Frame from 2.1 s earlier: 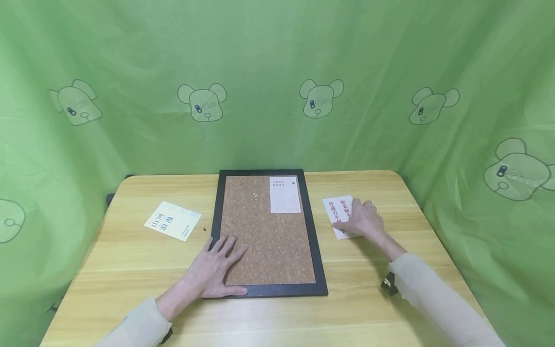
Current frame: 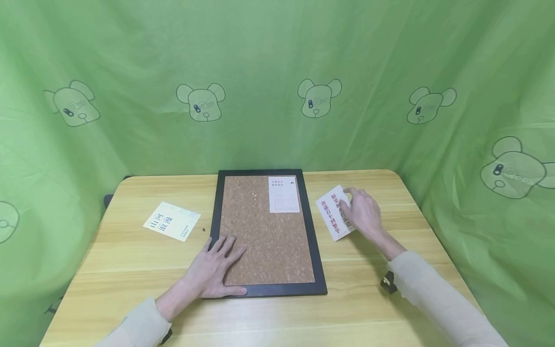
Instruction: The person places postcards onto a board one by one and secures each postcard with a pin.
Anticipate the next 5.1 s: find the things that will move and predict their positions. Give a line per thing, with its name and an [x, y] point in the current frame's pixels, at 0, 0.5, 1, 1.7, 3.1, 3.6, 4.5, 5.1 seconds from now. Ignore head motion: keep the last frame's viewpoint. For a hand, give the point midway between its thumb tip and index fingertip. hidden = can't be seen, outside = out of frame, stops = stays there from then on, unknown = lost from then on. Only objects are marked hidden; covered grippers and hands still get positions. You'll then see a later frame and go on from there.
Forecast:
white postcard with large red Chinese characters: [337, 212] [336, 212] [334, 212] [335, 213] [325, 219] [320, 220] [306, 225] [299, 232]
right hand: [356, 195] [353, 194] [350, 194] [345, 195] [336, 200] [332, 202] [319, 208] [312, 213]

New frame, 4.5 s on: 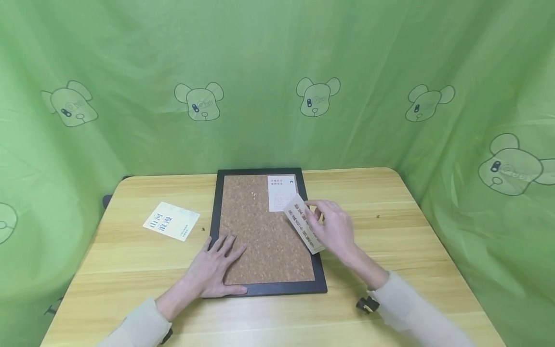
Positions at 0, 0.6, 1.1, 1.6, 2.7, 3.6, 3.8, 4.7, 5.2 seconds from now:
white postcard with large red Chinese characters: [305, 224] [299, 230] [292, 234] [288, 238] [291, 239] stops
right hand: [319, 207] [312, 211] [306, 214] [302, 217] [310, 215] [314, 216] [315, 217] [316, 220] [318, 222]

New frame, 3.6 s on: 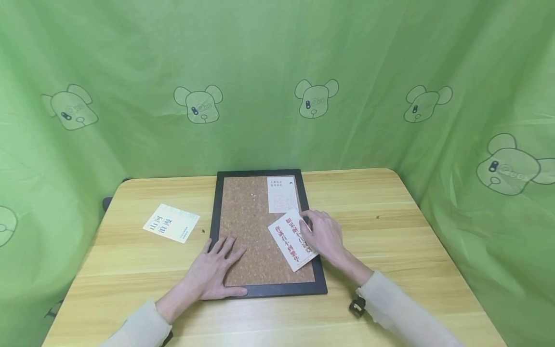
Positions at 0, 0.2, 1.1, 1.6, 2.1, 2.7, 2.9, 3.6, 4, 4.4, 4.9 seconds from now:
right hand: [314, 217] [315, 218] [316, 221] [317, 223] [315, 225] [311, 233] [308, 237] [307, 243] [306, 243] stops

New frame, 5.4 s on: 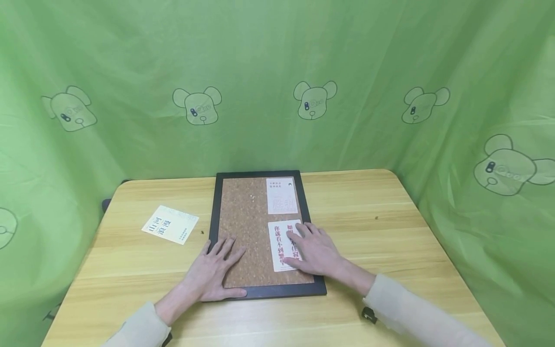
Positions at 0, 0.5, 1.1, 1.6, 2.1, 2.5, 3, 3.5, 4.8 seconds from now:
right hand: [298, 245] [296, 244] [296, 244] [296, 243] [296, 243] [300, 238] [317, 231] [331, 228] [367, 216]

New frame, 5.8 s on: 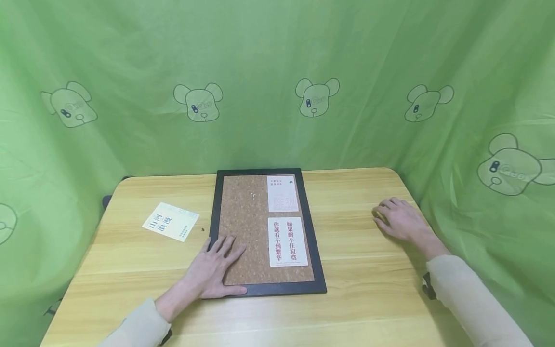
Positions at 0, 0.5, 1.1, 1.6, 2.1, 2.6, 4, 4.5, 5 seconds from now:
right hand: [386, 214] [389, 216] [389, 217] [388, 217] [378, 215] [367, 215] [332, 221] [323, 221] [316, 222]

